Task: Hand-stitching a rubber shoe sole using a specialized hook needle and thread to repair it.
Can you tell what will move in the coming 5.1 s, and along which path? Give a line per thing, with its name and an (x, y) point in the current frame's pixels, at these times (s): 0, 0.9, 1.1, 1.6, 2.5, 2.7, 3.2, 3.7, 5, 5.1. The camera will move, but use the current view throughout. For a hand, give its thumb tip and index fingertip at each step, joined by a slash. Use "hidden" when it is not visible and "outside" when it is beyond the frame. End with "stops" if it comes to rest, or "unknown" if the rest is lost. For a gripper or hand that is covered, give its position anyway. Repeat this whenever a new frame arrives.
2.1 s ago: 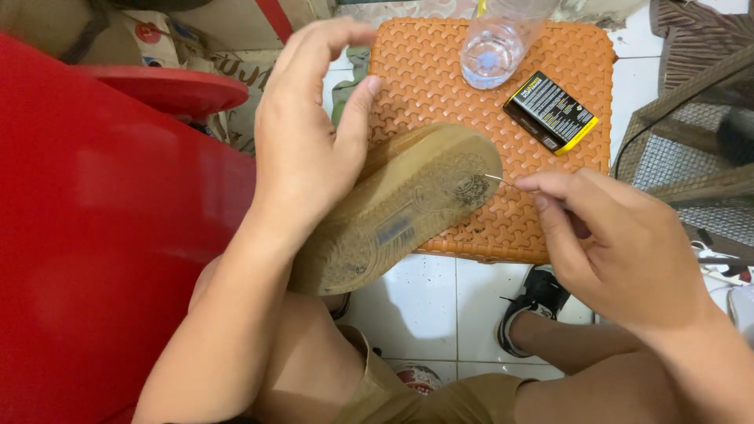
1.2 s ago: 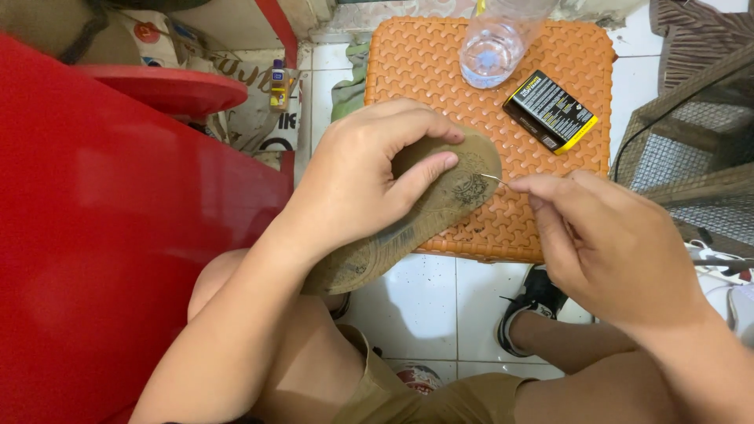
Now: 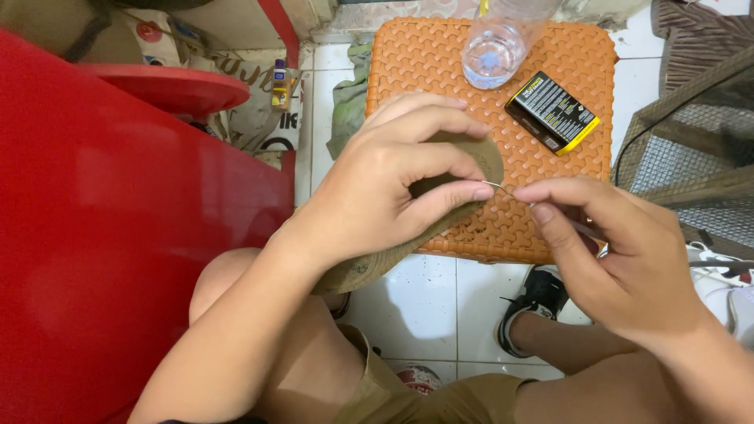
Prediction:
left hand: (489, 193)/(480, 180) (370, 75)/(378, 53) (415, 98)/(384, 123) (453, 152)/(446, 140) (451, 151)/(443, 148) (451, 151)/(443, 148) (490, 191)/(483, 180) (387, 74)/(397, 50) (450, 149)/(455, 139) (450, 149)/(455, 138)
right hand: (542, 206)/(522, 198) (539, 207)/(514, 190) (539, 208)/(512, 190) (542, 205)/(515, 189) (535, 210)/(509, 193) (532, 209)/(508, 192) (539, 207)/(520, 198) (551, 203)/(524, 186) stops

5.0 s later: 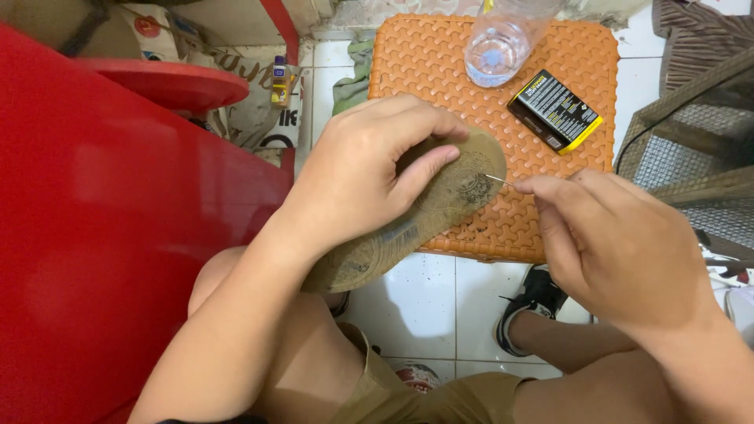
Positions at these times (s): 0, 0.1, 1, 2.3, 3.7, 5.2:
left hand: (454, 148)/(459, 138) (454, 148)/(459, 138) (453, 147)/(460, 139) (435, 115)/(450, 81) (462, 161)/(465, 153) (453, 121)/(429, 132)

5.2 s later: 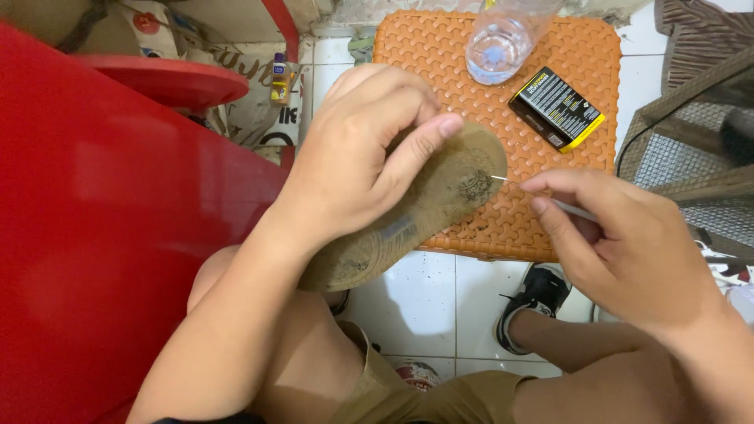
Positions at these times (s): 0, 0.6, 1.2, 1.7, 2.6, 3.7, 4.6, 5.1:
thin metal hook needle: (515, 183) (500, 190) (502, 193) (500, 190) (500, 194) (514, 185) (495, 202) (490, 198)
left hand: (454, 123)/(429, 134) (460, 158)/(460, 141) (461, 158)/(460, 142) (460, 157)/(462, 142) (460, 158)/(460, 142) (460, 138)/(453, 135) (465, 160)/(464, 128) (465, 160)/(467, 127)
right hand: (541, 207)/(529, 191) (528, 214)/(515, 199) (530, 211)/(518, 199) (529, 212)/(516, 194) (534, 213)/(519, 200) (546, 207)/(532, 193) (524, 219)/(511, 206) (523, 217)/(504, 201)

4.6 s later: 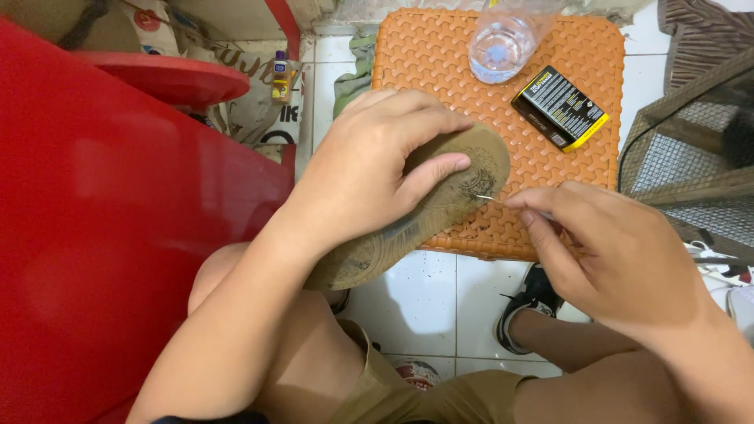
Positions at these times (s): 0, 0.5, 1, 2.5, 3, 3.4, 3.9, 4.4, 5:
thin metal hook needle: (498, 201) (493, 198) (496, 198) (521, 184) (519, 188) (519, 189) (514, 189) (514, 189) (509, 194)
left hand: (469, 159)/(468, 127) (469, 159)/(471, 125) (468, 158)/(470, 124) (458, 132)/(473, 109) (466, 152)/(463, 141) stops
right hand: (527, 218)/(515, 205) (527, 217)/(508, 201) (529, 217)/(508, 199) (553, 203)/(540, 191) (551, 203)/(537, 192) (553, 205)/(534, 194) (547, 204)/(530, 194) (550, 204)/(530, 197) (544, 210)/(527, 200)

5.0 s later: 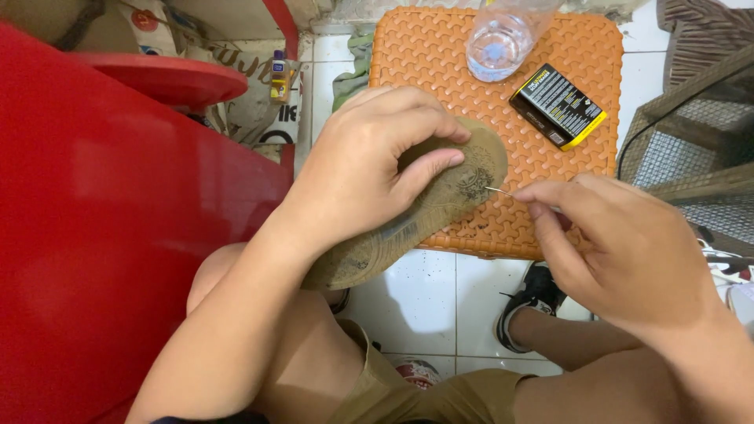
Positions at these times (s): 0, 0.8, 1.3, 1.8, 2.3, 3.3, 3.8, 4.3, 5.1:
left hand: (462, 152)/(458, 141) (462, 151)/(458, 141) (461, 150)/(457, 140) (460, 151)/(456, 140) (500, 197)/(489, 184) (464, 139)/(439, 142) (461, 152)/(461, 126) stops

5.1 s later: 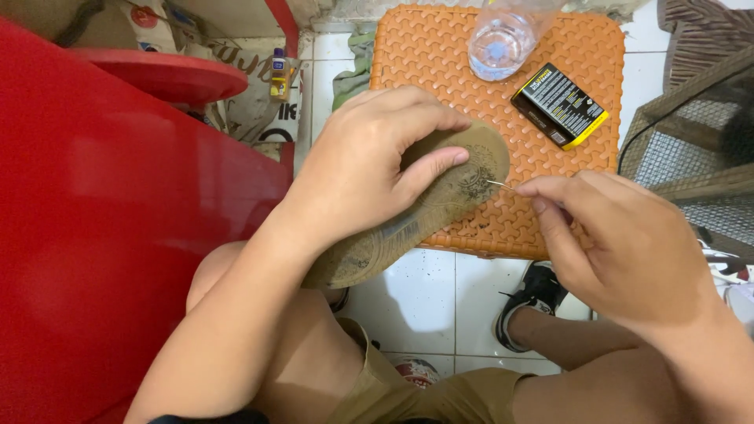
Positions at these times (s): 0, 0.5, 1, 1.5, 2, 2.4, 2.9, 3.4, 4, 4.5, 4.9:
thin metal hook needle: (509, 187) (502, 193) (507, 184) (504, 186) (512, 190) (525, 183) (513, 190) (509, 192) stops
left hand: (467, 152)/(462, 126) (464, 152)/(464, 126) (466, 151)/(463, 127) (465, 150)/(464, 124) (504, 207)/(502, 163) (461, 126)/(445, 126) (463, 149)/(461, 128) stops
right hand: (543, 206)/(525, 192) (536, 213)/(518, 198) (540, 205)/(521, 191) (538, 203)/(518, 193) (542, 206)/(528, 196) (559, 203)/(541, 190) (552, 206)/(529, 194) (543, 210)/(526, 195) (536, 213)/(513, 199) (546, 208)/(523, 197) (541, 209)/(521, 199)

